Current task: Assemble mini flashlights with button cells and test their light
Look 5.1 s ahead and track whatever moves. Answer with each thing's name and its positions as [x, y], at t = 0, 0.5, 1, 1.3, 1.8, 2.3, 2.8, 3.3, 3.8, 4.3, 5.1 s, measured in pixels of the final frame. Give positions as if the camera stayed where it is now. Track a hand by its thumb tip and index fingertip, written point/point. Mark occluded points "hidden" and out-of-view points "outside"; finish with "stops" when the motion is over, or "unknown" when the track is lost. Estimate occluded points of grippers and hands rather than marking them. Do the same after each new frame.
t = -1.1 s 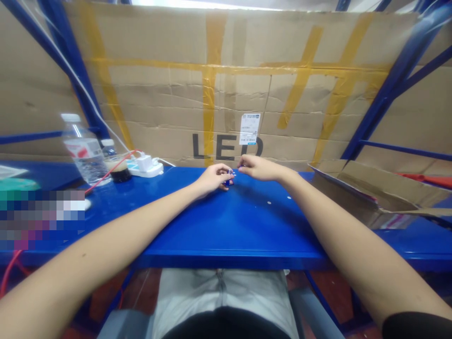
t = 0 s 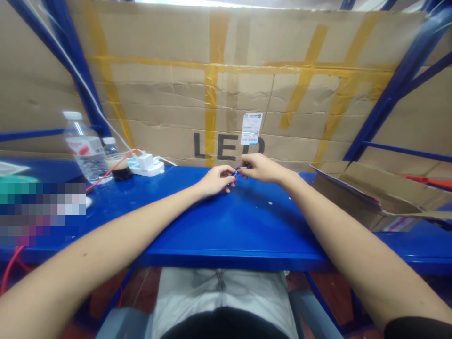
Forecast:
left hand: [238, 179]/[237, 176] [235, 176]/[236, 174] [233, 172]/[237, 174] [232, 174]/[234, 177] [230, 172]/[232, 179] [231, 171]/[234, 172] [232, 169]/[235, 169] [234, 168]/[236, 166] [231, 170]/[233, 172] [232, 167]/[234, 170] [229, 169]/[234, 172]

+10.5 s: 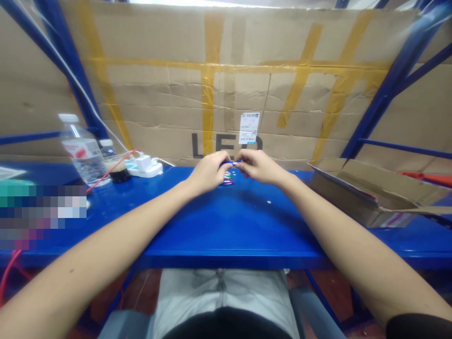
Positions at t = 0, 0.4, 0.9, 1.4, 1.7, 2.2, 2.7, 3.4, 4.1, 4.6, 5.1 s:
left hand: [230, 164]/[230, 167] [232, 167]/[230, 168] [233, 168]/[233, 172] [234, 168]/[231, 168] [228, 159]/[229, 170] [230, 167]/[228, 174] [232, 173]/[231, 174] [232, 174]/[231, 175] [232, 172]/[231, 175] [232, 172]/[230, 175] [231, 165]/[227, 175]
right hand: [236, 165]/[238, 167] [238, 167]/[236, 169] [232, 168]/[241, 168] [239, 166]/[237, 169] [240, 164]/[237, 168] [239, 167]/[237, 171] [230, 173]/[240, 174] [229, 172]/[241, 175] [232, 171]/[239, 172] [231, 172]/[239, 173] [239, 169]/[236, 170]

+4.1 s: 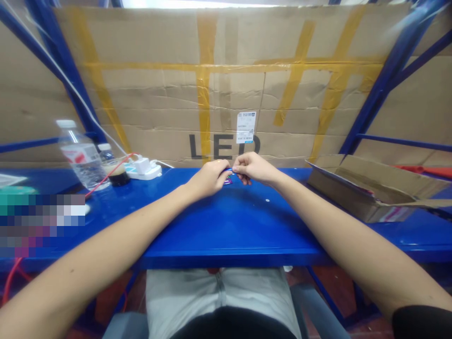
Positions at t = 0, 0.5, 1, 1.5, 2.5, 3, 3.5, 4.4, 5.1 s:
left hand: [230, 172]/[229, 175] [230, 172]/[228, 175] [229, 165]/[225, 175] [231, 168]/[227, 176] [227, 171]/[228, 170] [226, 163]/[223, 174] [230, 169]/[227, 173] [229, 163]/[228, 170] [226, 161]/[223, 171]
right hand: [230, 171]/[236, 172] [229, 172]/[237, 173] [237, 169]/[233, 170] [236, 168]/[232, 171] [226, 165]/[233, 168] [235, 166]/[232, 166] [238, 169]/[239, 174] [230, 167]/[240, 171] [233, 170]/[229, 164]

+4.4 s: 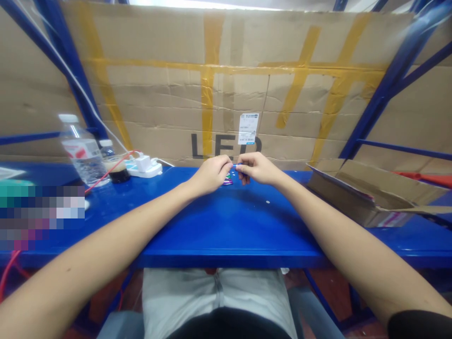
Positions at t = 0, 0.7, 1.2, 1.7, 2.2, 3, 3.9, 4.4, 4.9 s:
blue mini flashlight body: [233, 167] [230, 165] [225, 170] [228, 173] [226, 189] [229, 191] hidden hidden [235, 196]
blue flashlight end cap with clip: hidden hidden [240, 197] [271, 214] [271, 214] [259, 208] [267, 196] stops
left hand: [231, 163]/[230, 171] [228, 162]/[225, 171] [228, 158]/[222, 162] [229, 165]/[224, 170] [227, 181]/[223, 184] [234, 199]/[237, 194] [242, 192]/[241, 190] [239, 196]/[234, 194] [229, 179]/[224, 183]
right hand: [232, 168]/[242, 171] [235, 170]/[231, 164] [228, 177]/[230, 180] [231, 180]/[228, 179] [238, 186]/[235, 188] [266, 209]/[268, 210] [275, 197]/[270, 191] [370, 177]/[361, 178] unknown

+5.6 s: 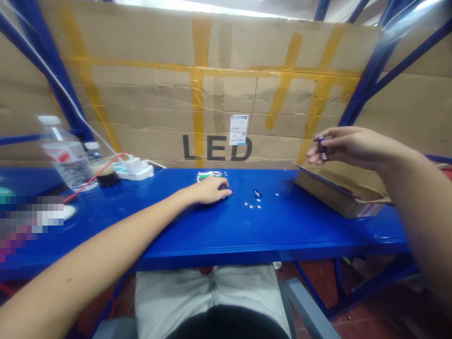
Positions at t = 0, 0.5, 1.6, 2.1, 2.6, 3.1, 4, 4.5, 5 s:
blue mini flashlight body: [225, 189] [223, 192] hidden [220, 192] [220, 192] [220, 192] [221, 192] [221, 192] [230, 175]
purple mini flashlight body: [322, 150] [237, 179] [234, 196] stops
purple flashlight end cap with clip: hidden hidden hidden hidden [347, 174] [342, 176] [328, 157] [247, 177] [259, 176]
left hand: [231, 192]/[228, 191] [219, 193]/[225, 191] [232, 195]/[229, 194] [220, 181]/[224, 185] [223, 181]/[223, 187] [223, 183]/[222, 188] [226, 189]/[225, 190] [224, 198]/[226, 192] [230, 179]/[235, 174]
right hand: [318, 147]/[314, 144] [237, 176]/[239, 170] [296, 148]/[294, 155] unknown

